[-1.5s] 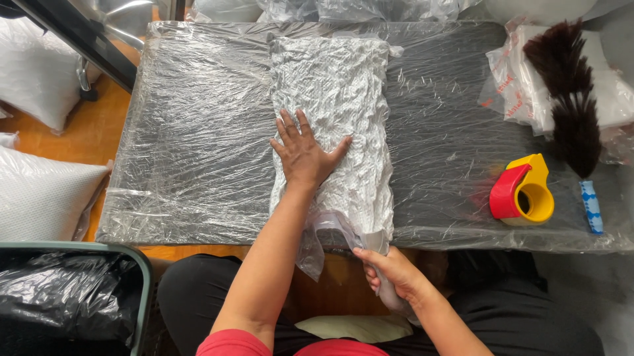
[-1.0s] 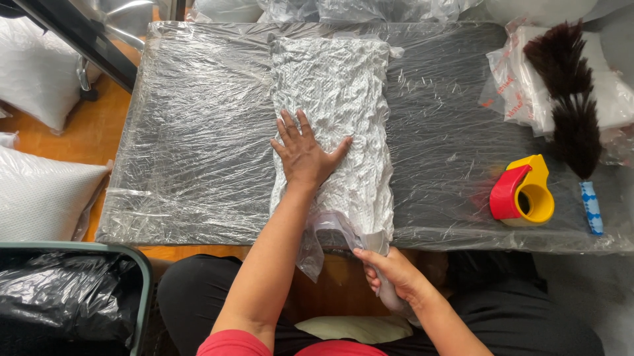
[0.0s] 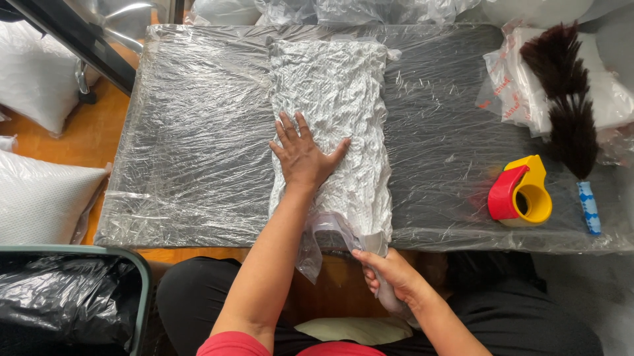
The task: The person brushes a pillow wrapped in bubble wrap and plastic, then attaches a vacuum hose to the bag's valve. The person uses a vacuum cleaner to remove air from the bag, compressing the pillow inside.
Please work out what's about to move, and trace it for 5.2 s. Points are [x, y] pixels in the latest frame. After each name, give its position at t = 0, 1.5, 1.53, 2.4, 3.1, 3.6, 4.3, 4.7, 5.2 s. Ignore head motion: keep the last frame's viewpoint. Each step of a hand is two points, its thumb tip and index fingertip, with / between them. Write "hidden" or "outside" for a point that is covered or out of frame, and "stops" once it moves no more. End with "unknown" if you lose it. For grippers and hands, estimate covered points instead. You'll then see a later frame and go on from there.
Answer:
white pillow in clear plastic bag: [331, 135] [331, 134] [331, 134] [336, 138] [335, 146] [332, 149] [334, 147] [333, 150] [333, 144]
vacuum hose with grey nozzle: [388, 293] [389, 293] [389, 294] [385, 290] [381, 296] [377, 298] [378, 296] [376, 296] [374, 290]
left hand: [348, 139]/[294, 113] [347, 138]/[294, 113] [347, 138]/[294, 113] [342, 228]/[338, 223] [370, 261]/[370, 259] [367, 262]/[374, 264] [366, 262]/[379, 267] [382, 274]/[375, 269] [380, 267]/[363, 261]
right hand: [352, 252]/[368, 266] [353, 251]/[370, 266] [353, 250]/[370, 266] [352, 238]/[367, 255] [352, 233]/[360, 253] [357, 249]/[349, 258] [354, 244]/[356, 254] [351, 239]/[362, 253] [349, 216]/[358, 231]

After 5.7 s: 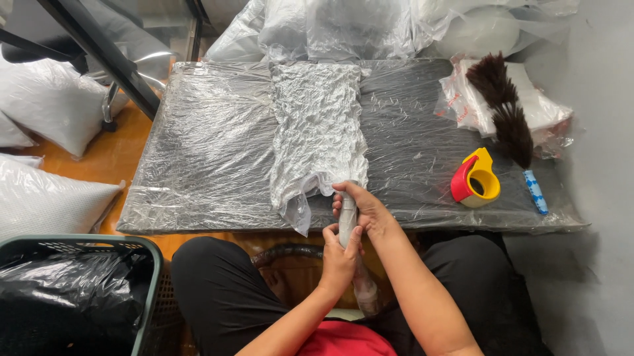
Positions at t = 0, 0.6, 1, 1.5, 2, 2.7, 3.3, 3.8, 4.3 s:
white pillow in clear plastic bag: [319, 133] [317, 136] [314, 135] [313, 132] [314, 133] [321, 130] [320, 129] [336, 101] [358, 80]
vacuum hose with grey nozzle: [354, 252] [351, 254] [348, 256] [348, 262] [316, 258] [294, 236] [290, 204] [319, 181] [301, 267]
left hand: [358, 229]/[343, 228] [358, 235]/[343, 233] [354, 243]/[342, 241] [352, 262]/[341, 256] [319, 252]/[320, 259] [284, 218]/[284, 221] [284, 183]/[282, 184] [322, 164]/[312, 157] [295, 252]/[304, 256]
right hand: [332, 187]/[339, 190] [328, 188]/[333, 192] [325, 190]/[329, 193] [333, 183]/[341, 188] [336, 189]/[349, 195] [370, 190]/[377, 190] [371, 191]/[397, 158] [377, 174]/[373, 186] [330, 137]/[307, 138]

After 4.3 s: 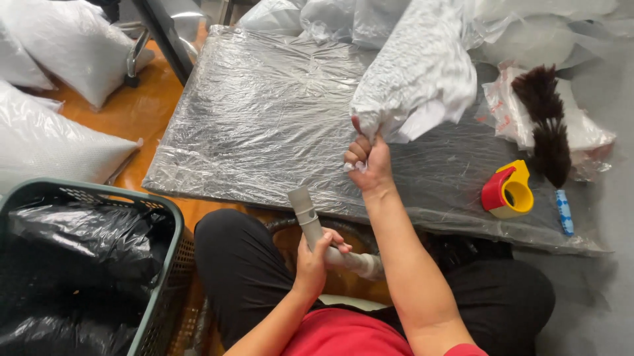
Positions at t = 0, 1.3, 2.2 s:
white pillow in clear plastic bag: [418, 64] [416, 131] [392, 190]
vacuum hose with grey nozzle: [323, 247] [338, 223] [344, 231]
left hand: [330, 232]/[337, 237] [363, 219]/[366, 225] outside
right hand: [375, 120]/[353, 118] [391, 208]/[405, 210] [402, 194]/[407, 204]

